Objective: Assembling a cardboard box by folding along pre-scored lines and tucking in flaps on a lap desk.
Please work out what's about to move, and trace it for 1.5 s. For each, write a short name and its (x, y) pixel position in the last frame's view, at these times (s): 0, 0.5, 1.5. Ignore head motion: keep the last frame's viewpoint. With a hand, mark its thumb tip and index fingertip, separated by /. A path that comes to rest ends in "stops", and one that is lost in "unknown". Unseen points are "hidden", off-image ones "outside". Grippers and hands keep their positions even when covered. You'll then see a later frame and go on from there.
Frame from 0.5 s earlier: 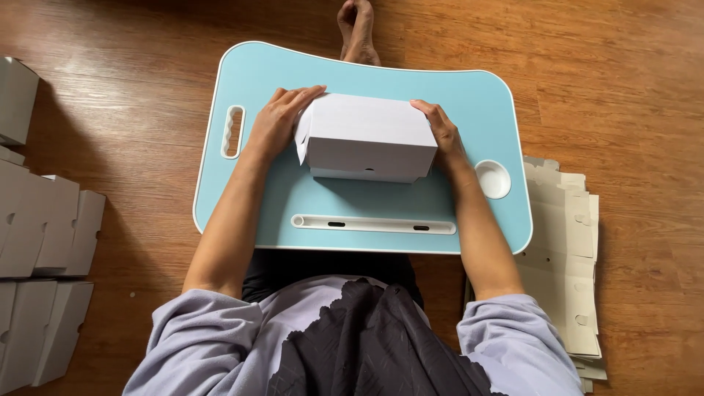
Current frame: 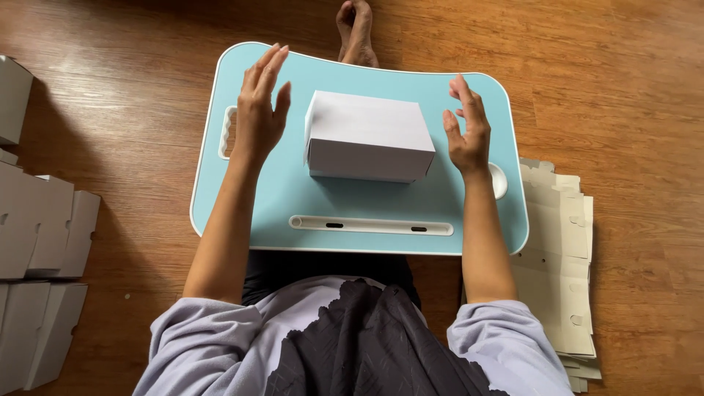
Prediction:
white cardboard box: (368, 134) (363, 134) (195, 156)
left hand: (285, 81)/(285, 49) (335, 170)/(342, 132) (135, 219)/(125, 200)
right hand: (448, 113)/(459, 79) (392, 170)/(401, 138) (238, 171)/(225, 141)

